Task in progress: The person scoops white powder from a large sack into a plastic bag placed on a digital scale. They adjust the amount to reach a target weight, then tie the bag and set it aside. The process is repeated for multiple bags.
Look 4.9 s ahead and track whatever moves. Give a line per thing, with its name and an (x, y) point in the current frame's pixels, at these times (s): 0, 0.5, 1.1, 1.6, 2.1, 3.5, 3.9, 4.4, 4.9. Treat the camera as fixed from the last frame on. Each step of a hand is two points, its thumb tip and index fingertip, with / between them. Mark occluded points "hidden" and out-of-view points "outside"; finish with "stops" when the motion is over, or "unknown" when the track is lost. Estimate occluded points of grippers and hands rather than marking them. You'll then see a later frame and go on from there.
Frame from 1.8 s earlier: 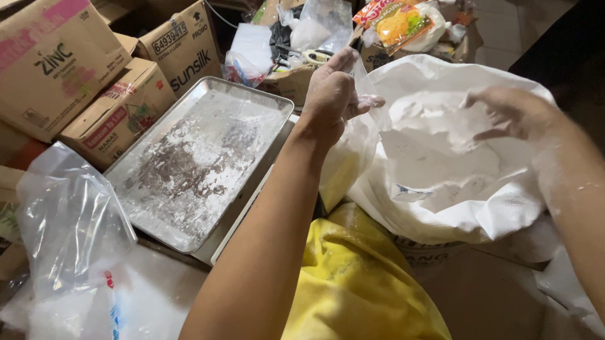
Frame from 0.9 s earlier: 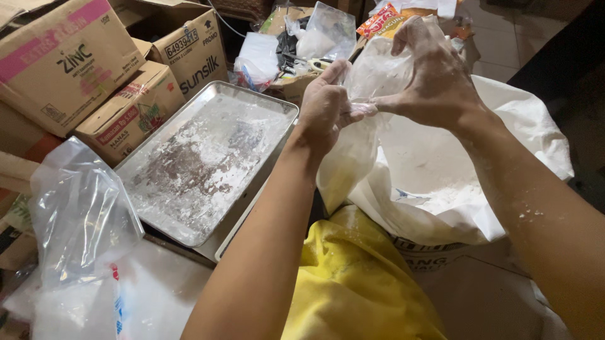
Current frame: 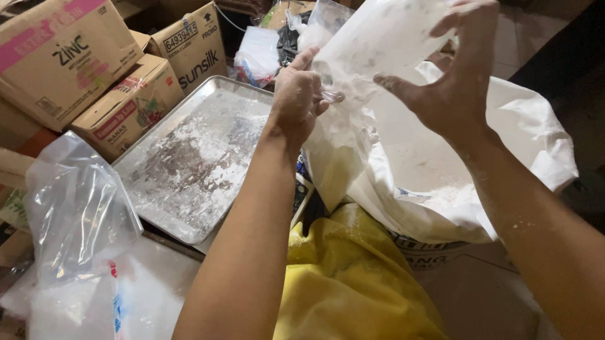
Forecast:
clear plastic bag of white powder: (337, 146) (339, 143) (338, 146) (330, 128) (235, 64) (181, 90) (191, 105) stops
translucent plastic scoop container: (388, 38) (414, 87) (461, 153) stops
left hand: (319, 89)/(316, 47) (318, 89)/(316, 48) (323, 97)/(323, 51) (280, 67)/(290, 8) outside (76, 37)/outside (130, 130)/(144, 121) (98, 180)/(82, 195) (96, 204)/(55, 213)
right hand: (379, 76)/(444, 18) (445, 92)/(461, 100) (383, 116)/(378, 126) (381, 47)/(383, 45) outside (206, 10)/(224, 13) (237, 90)/(247, 85) (264, 127)/(273, 117) (258, 148)/(257, 139)

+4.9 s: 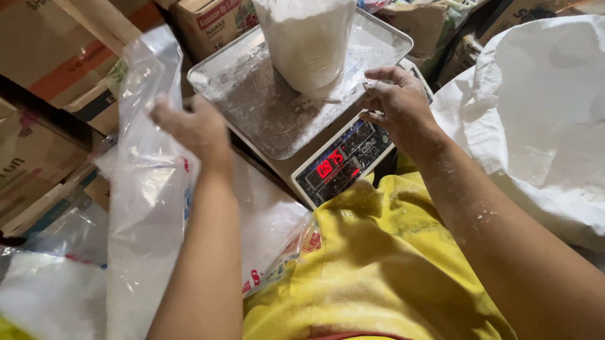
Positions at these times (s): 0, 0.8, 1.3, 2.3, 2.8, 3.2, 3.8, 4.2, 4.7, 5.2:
clear plastic bag of white powder: (308, 36) (308, 36) (308, 36) (308, 36) (308, 36) (308, 36) (308, 36) (308, 36) (322, 9) (317, 22)
blue plastic spoon: hidden hidden hidden (491, 147) (493, 152) (526, 145) (574, 59) outside outside outside
left hand: (196, 100)/(160, 97) (417, 92)/(413, 90) (531, 149)/(521, 132) (485, 151)/(475, 138) (491, 152)/(475, 132) (517, 122)/(506, 101) (536, 16)/(525, 2) outside outside outside
right hand: (368, 86)/(368, 76) (472, 74)/(474, 74) (513, 186)/(508, 189) (533, 156)/(519, 146) (529, 159)/(527, 156) (589, 152)/(584, 150) outside outside outside outside

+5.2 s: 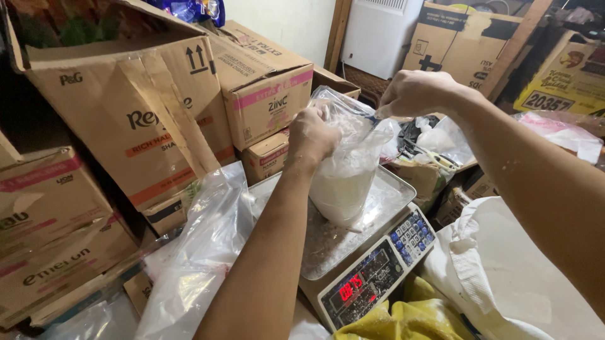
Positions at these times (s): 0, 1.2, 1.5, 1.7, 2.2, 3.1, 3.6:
clear plastic bag of white powder: (342, 170) (341, 167) (346, 174) (316, 155) stops
blue plastic spoon: (357, 121) (378, 111) (403, 111) (463, 120) (536, 303) (524, 319) (552, 296)
left hand: (331, 123)/(326, 120) (338, 100)/(332, 103) (369, 96)/(365, 99) (431, 114)/(424, 111) (540, 255)/(536, 247) (526, 274)/(523, 268) (526, 273)/(522, 266)
right hand: (381, 113)/(382, 112) (412, 114)/(412, 111) (447, 125)/(444, 128) (518, 143)/(517, 151) (583, 309)/(580, 299) (578, 328)/(569, 322) (604, 308)/(598, 308)

